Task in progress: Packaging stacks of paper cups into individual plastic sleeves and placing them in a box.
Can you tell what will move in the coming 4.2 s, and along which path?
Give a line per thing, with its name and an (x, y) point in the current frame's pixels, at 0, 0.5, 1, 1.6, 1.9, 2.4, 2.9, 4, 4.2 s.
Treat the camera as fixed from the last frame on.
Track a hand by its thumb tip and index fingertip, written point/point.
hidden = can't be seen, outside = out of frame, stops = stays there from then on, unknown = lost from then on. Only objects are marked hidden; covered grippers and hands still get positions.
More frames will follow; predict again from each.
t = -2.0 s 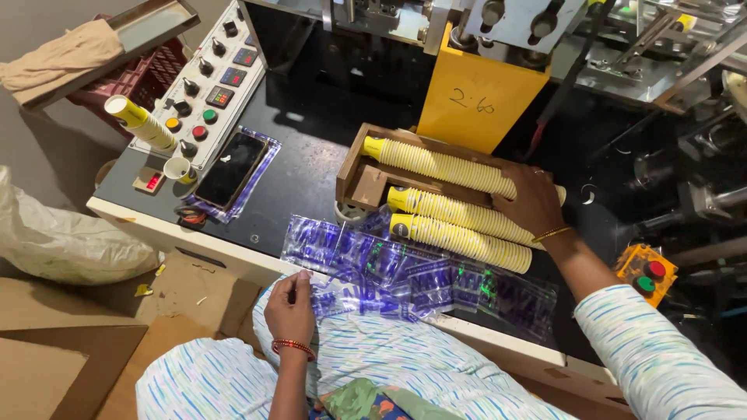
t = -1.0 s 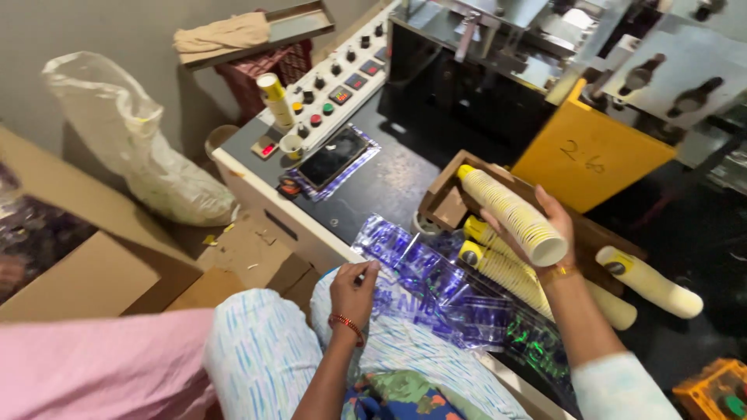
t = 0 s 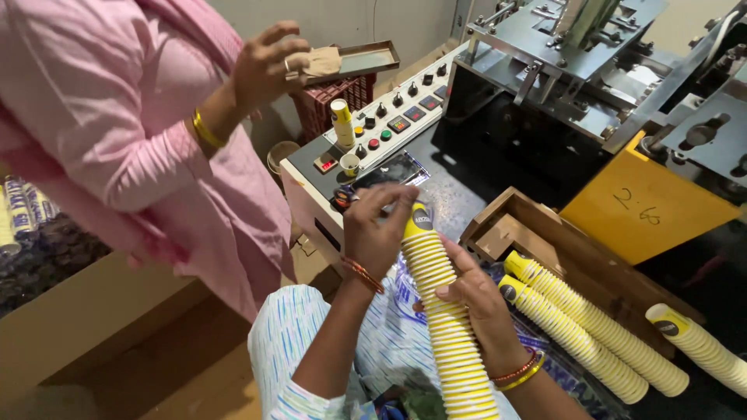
long stack of yellow paper cups: (446, 315) (453, 317) (416, 356) (389, 295) (393, 295) (405, 329) (450, 369) (476, 343) (528, 274)
clear plastic sleeve with purple print: (411, 216) (445, 237) (410, 345) (389, 295) (393, 295) (405, 329) (450, 369) (476, 343) (528, 274)
left hand: (414, 196)/(415, 193) (441, 311)/(444, 295) (419, 418)/outside (455, 329)/(449, 330) (479, 367)/(464, 340) (424, 325)/(399, 281) (401, 305)/(405, 301) (414, 302)/(415, 296) (381, 290)/(385, 276)
right hand: (442, 291)/(428, 241) (482, 293)/(477, 282) (505, 414)/(487, 416) (444, 329)/(438, 294) (446, 303)/(444, 311) (434, 362)/(443, 381) (453, 283)/(440, 269) (470, 252)/(460, 249) (426, 297)/(426, 285)

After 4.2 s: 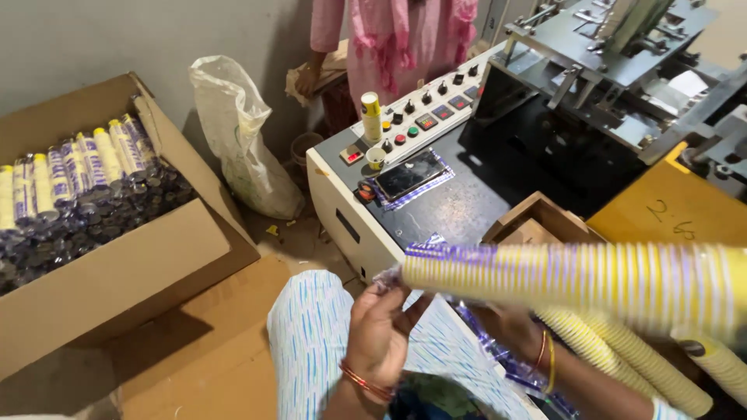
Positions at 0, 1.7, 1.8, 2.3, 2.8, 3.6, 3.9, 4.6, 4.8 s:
long stack of yellow paper cups: (560, 280) (218, 227) (79, 139) (61, 115) hidden hidden hidden hidden hidden
short stack of yellow paper cups: (712, 362) hidden hidden hidden (726, 365) (560, 222) stops
clear plastic sleeve with purple print: (560, 280) (218, 227) (79, 139) (61, 115) hidden hidden hidden hidden hidden
left hand: (406, 284)/(411, 271) (216, 264)/(198, 235) (96, 189)/(67, 156) (365, 238)/(351, 224) (417, 295)/(412, 285) (399, 299)/(394, 287) (400, 297)/(395, 287) (416, 295)/(412, 285) (416, 293)/(413, 283)
right hand: (450, 295)/(451, 283) (535, 222)/(532, 228) (530, 237)/(537, 235) (534, 279)/(533, 271) outside outside unknown

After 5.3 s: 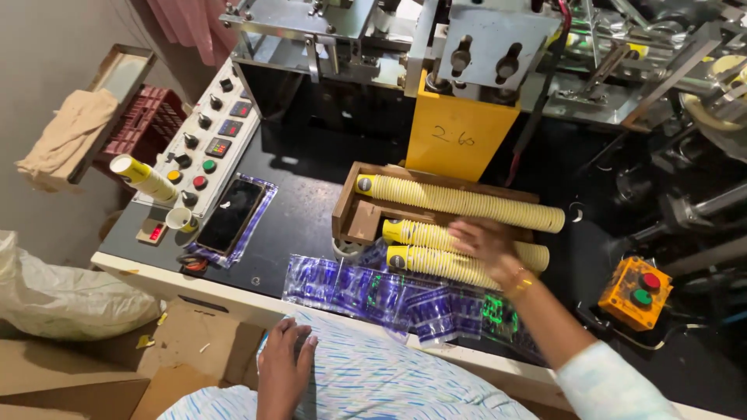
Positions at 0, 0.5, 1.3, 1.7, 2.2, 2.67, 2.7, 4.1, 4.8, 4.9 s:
long stack of yellow paper cups: (467, 203) (449, 201) (423, 199) stops
clear plastic sleeve with purple print: (432, 315) (432, 315) (432, 315) (433, 315) (435, 313) (378, 334) (377, 335) (397, 323) (381, 347) (378, 349)
left hand: (312, 339)/(306, 330) (314, 338)/(308, 328) (314, 338)/(308, 328) (320, 337)/(313, 329) (347, 338)/(342, 329) (359, 335)/(361, 296) (358, 337)/(362, 300) (328, 325)/(317, 346) (351, 334)/(348, 330) (332, 329)/(332, 327)
right hand: (474, 217)/(470, 215) (523, 216)/(533, 205) (500, 226)/(506, 201) (430, 308)/(426, 283) (460, 306)/(449, 298) (386, 340)/(388, 326) (388, 343)/(390, 330) (437, 279)/(441, 262) (361, 328)/(371, 327) (362, 347)/(370, 344)

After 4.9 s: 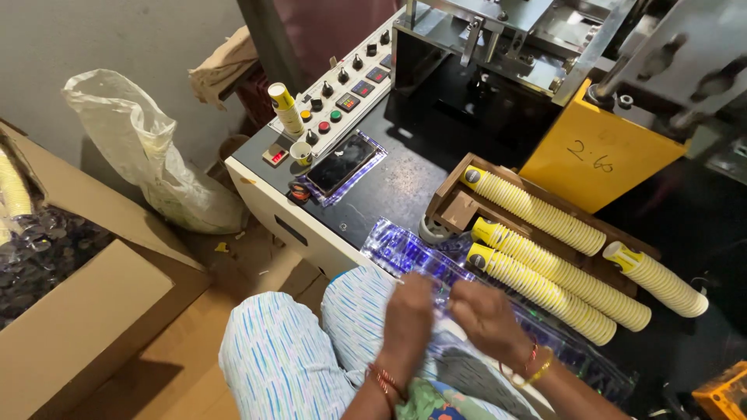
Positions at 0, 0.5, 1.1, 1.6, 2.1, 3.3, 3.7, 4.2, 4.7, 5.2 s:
long stack of yellow paper cups: (535, 211) (535, 211) (535, 211) (552, 213) (526, 220) (436, 307) (405, 321) (421, 297) (419, 228) (473, 264)
short stack of yellow paper cups: (656, 279) (687, 287) (680, 291) (693, 296) (627, 294) stops
clear plastic sleeve with purple print: (461, 321) (476, 303) (476, 310) (483, 312) (467, 313) (396, 212) (381, 287) (391, 284) (414, 231) (460, 276)
left hand: (423, 285)/(423, 284) (394, 270)/(397, 272) (394, 274)/(390, 278) (398, 275)/(395, 278) (391, 276)/(389, 281) (385, 201)/(384, 187) (425, 375)/(418, 365) (432, 278)/(428, 281) (547, 377)/(531, 335) (432, 294)/(433, 298)
right hand: (449, 311)/(457, 312) (620, 252)/(617, 247) (619, 258)/(616, 255) (622, 246)/(628, 247) (556, 199)/(520, 197) (414, 281)/(400, 233) (471, 390)/(445, 360) (477, 346)/(463, 291) (490, 291)/(491, 273) (470, 288)/(452, 294)

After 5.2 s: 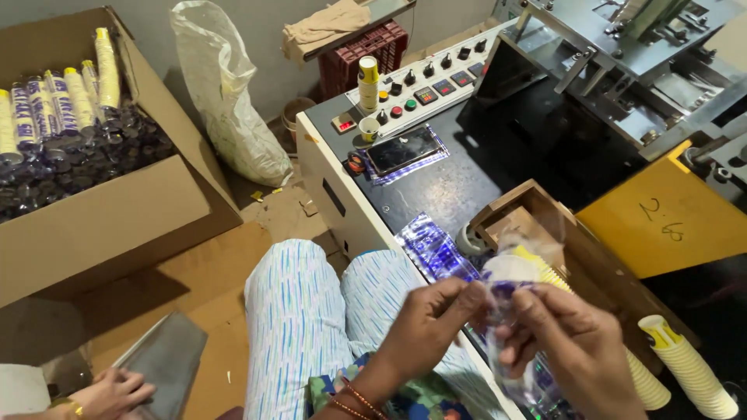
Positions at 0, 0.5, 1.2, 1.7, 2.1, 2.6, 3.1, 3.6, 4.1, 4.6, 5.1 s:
long stack of yellow paper cups: (519, 286) (468, 271) (467, 265) (476, 307) (473, 299) (467, 289) (457, 299) (68, 79) (102, 99) hidden hidden
short stack of yellow paper cups: (686, 365) (686, 365) (686, 365) (686, 365) (686, 365) (686, 365) (686, 365) (686, 365) (686, 365) (721, 376) (650, 283)
clear plastic sleeve with purple print: (514, 292) (468, 271) (467, 265) (476, 307) (473, 299) (467, 289) (457, 299) (68, 79) (102, 99) hidden hidden
left hand: (488, 298)/(481, 303) (472, 299)/(476, 313) (470, 297)/(489, 287) (465, 304)/(470, 272) (456, 297)/(463, 269) (449, 278)/(462, 282) (448, 327)/(450, 260) (111, 110)/(25, 52) (384, 213)/(373, 186) (406, 200)/(395, 169) (481, 235)/(476, 218)
right hand: (523, 305)/(499, 306) (509, 268)/(514, 231) (510, 321)/(496, 297) (487, 281)/(478, 270) (471, 310)/(491, 272) (465, 305)/(478, 297) (475, 311)/(489, 322) (514, 295)/(521, 296) (513, 324)/(517, 318) outside (673, 386)/(733, 395)

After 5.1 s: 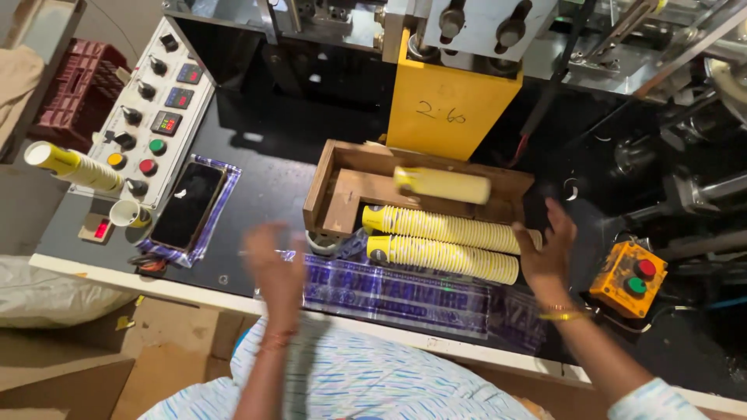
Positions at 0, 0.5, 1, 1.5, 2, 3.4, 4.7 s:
short stack of yellow paper cups: (444, 184) (367, 171) (367, 171) hidden hidden hidden hidden
long stack of yellow paper cups: (444, 259) (477, 244) (448, 181) (426, 176) (411, 178) (383, 189) (383, 189)
clear plastic sleeve with purple print: (385, 294) (385, 294) (385, 294) (385, 294) (346, 308) (318, 322) (323, 328)
left hand: (303, 239)/(286, 228) (425, 261)/(407, 235) (381, 279)/(375, 263) (272, 298)/(255, 290) (279, 282)/(249, 273) (319, 284)/(300, 293) (374, 301)/(357, 264)
right hand: (519, 229)/(552, 205) (538, 267)/(554, 248) (505, 200)/(514, 184) (470, 203)/(480, 179) (470, 203)/(474, 178) (355, 282)/(357, 239) (348, 268)/(335, 255)

